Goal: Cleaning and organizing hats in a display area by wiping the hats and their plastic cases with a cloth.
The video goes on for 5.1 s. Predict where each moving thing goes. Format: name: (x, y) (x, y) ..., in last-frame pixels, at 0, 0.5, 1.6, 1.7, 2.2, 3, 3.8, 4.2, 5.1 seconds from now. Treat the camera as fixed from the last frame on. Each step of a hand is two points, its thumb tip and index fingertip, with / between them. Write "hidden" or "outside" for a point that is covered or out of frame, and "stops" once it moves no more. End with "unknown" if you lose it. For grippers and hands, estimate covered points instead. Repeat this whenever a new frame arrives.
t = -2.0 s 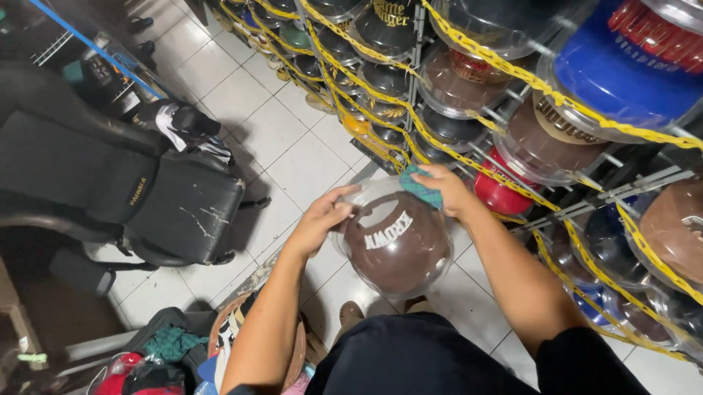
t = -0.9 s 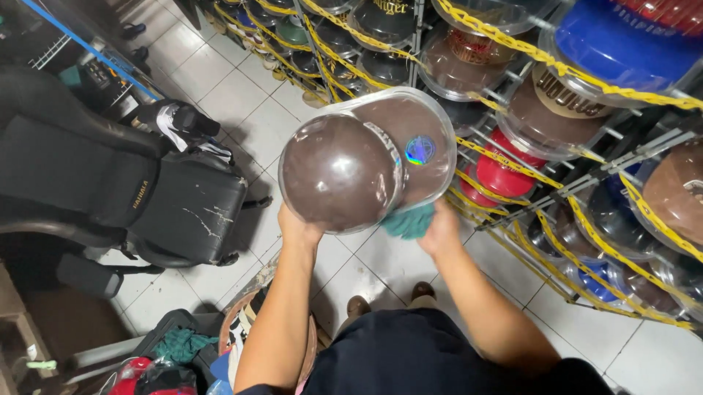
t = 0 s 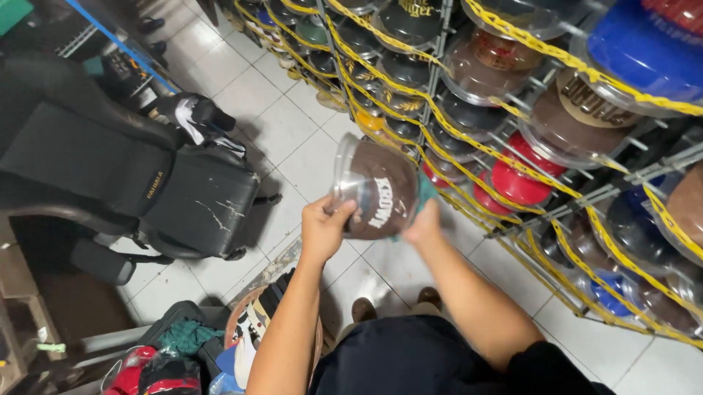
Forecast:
brown cap in clear plastic case: (376, 189) (358, 176) (370, 179) (372, 179) (360, 159) (371, 182) (369, 193) (363, 188) (376, 190)
teal cleaning cloth: (423, 197) (390, 193) (443, 205) (444, 197) (396, 194) (426, 218) (429, 181) (413, 213) (398, 185)
left hand: (359, 202)/(355, 203) (351, 202)/(347, 199) (308, 187)/(331, 174) (317, 187)/(336, 178) (321, 180)/(330, 176) (322, 203)/(349, 188) (323, 210)/(348, 204) (325, 198)/(338, 186) (379, 214)/(378, 204)
right hand: (412, 176)/(404, 175) (364, 231)/(366, 203) (450, 175)/(450, 167) (457, 170)/(454, 164) (349, 237)/(341, 206) (422, 195)/(422, 196) (423, 157)/(416, 155) (410, 200)/(411, 199) (401, 184)/(407, 160)

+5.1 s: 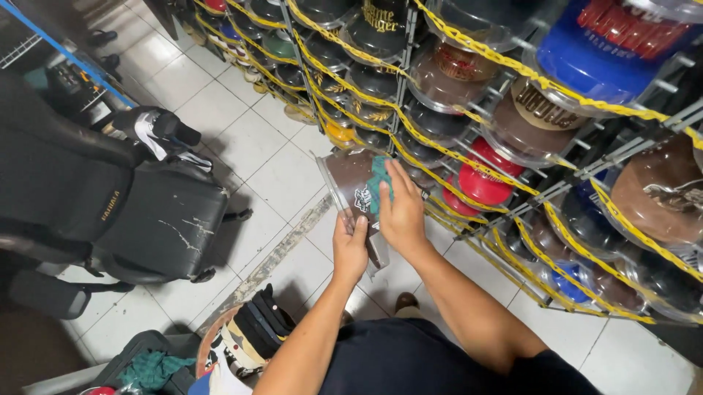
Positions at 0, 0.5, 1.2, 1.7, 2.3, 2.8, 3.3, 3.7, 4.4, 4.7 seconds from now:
brown cap in clear plastic case: (356, 192) (348, 190) (348, 174) (373, 176) (395, 172) (357, 149) (360, 171) (326, 159) (339, 169) (347, 170)
teal cleaning cloth: (379, 184) (377, 185) (395, 159) (421, 186) (447, 175) (398, 215) (416, 173) (360, 240) (373, 251) (405, 236)
left hand: (360, 215)/(358, 206) (355, 217)/(353, 210) (347, 196)/(347, 185) (350, 194)/(350, 186) (373, 186)/(372, 183) (323, 177)/(338, 166) (307, 182)/(331, 173) (281, 188)/(297, 189) (303, 204)/(320, 189) (308, 204)/(328, 189)
right hand: (382, 182)/(386, 159) (382, 187)/(389, 159) (370, 187)/(354, 165) (423, 150)/(425, 145) (441, 147)/(434, 136) (396, 238)/(390, 235) (406, 144)/(394, 154) (389, 207)/(372, 199) (398, 219)/(391, 218) (421, 199)/(416, 200)

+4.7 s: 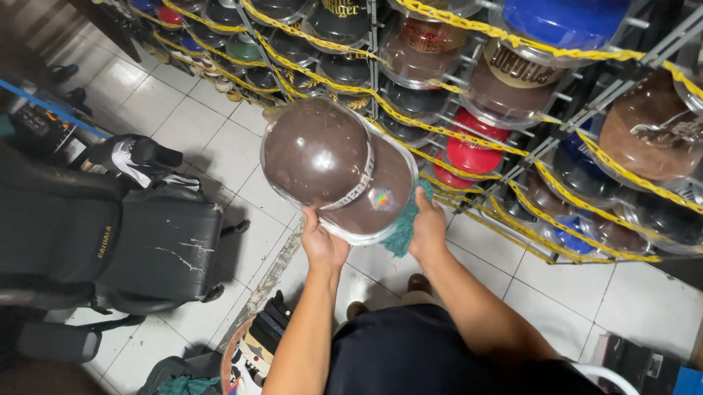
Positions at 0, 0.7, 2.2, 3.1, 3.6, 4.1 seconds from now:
brown cap in clear plastic case: (335, 167) (394, 218) (351, 257) (353, 266) (352, 249) (436, 182)
teal cleaning cloth: (404, 223) (431, 155) (366, 184) (371, 201) (413, 216) (474, 228)
left hand: (302, 208)/(319, 189) (345, 207)/(354, 202) (330, 188)/(334, 194) (369, 214)/(362, 218) (394, 205)/(387, 206) (427, 177)/(420, 165)
right hand: (413, 183)/(409, 185) (411, 141)/(411, 140) (355, 188)/(354, 181) (369, 212)/(375, 205) (405, 236)/(408, 212) (463, 212)/(471, 198)

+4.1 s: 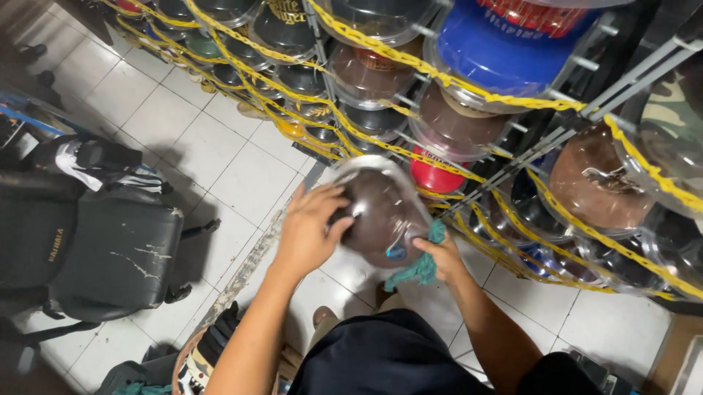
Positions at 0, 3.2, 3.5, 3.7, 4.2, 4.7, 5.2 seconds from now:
brown cap in clear plastic case: (379, 214) (434, 157) stops
teal cleaning cloth: (421, 261) (367, 147) (357, 201) (353, 253) (351, 300) (303, 236) (284, 213)
black cap in clear plastic case: (371, 120) (365, 116) (360, 137) (340, 177) (282, 242) (283, 241) (267, 241)
right hand: (409, 243)/(421, 227) (385, 120)/(376, 123) (360, 169)/(354, 179) (355, 223)/(355, 229) (328, 278)/(336, 265) (299, 262)/(308, 200) (285, 224)/(282, 193)

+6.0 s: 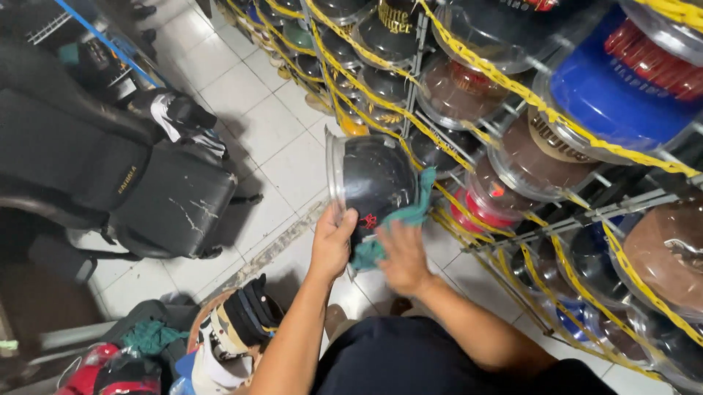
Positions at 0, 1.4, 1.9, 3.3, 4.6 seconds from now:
teal cleaning cloth: (398, 222) (387, 202) (370, 234) (391, 198) (344, 224)
black cap in clear plastic case: (373, 192) (356, 256) (308, 269) (334, 238) (331, 147)
left hand: (351, 207)/(356, 199) (319, 231)/(322, 207) (271, 209)/(279, 222) (289, 179)/(297, 188) (292, 206)/(288, 192)
right hand: (371, 242)/(366, 214) (379, 186)/(375, 192) (369, 217)/(366, 230) (386, 191)/(385, 189) (358, 209)/(356, 206)

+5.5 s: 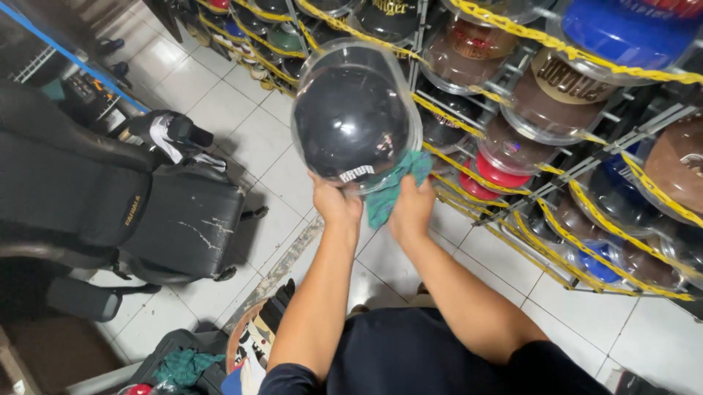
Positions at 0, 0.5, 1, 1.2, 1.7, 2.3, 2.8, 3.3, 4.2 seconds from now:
teal cleaning cloth: (395, 189) (448, 165) (426, 180) (469, 169) (469, 112) (436, 136) (436, 133) (425, 113) (383, 116)
black cap in clear plastic case: (354, 118) (367, 115) (380, 104) (396, 132) (380, 143) (373, 165) (373, 164) (382, 154) (373, 172)
left hand: (326, 170)/(322, 160) (309, 143)/(331, 129) (320, 169)/(344, 134) (289, 186)/(332, 144) (328, 195)/(339, 166) (313, 198)/(331, 174) (318, 192)/(334, 171) (381, 208)/(341, 152) (372, 238)/(337, 179)
right hand: (401, 182)/(399, 175) (448, 151)/(446, 153) (438, 162)/(440, 155) (466, 138)/(468, 133) (487, 107)/(491, 106) (448, 132)/(445, 127) (435, 145)/(441, 133) (432, 127)/(427, 122) (398, 117)/(393, 121)

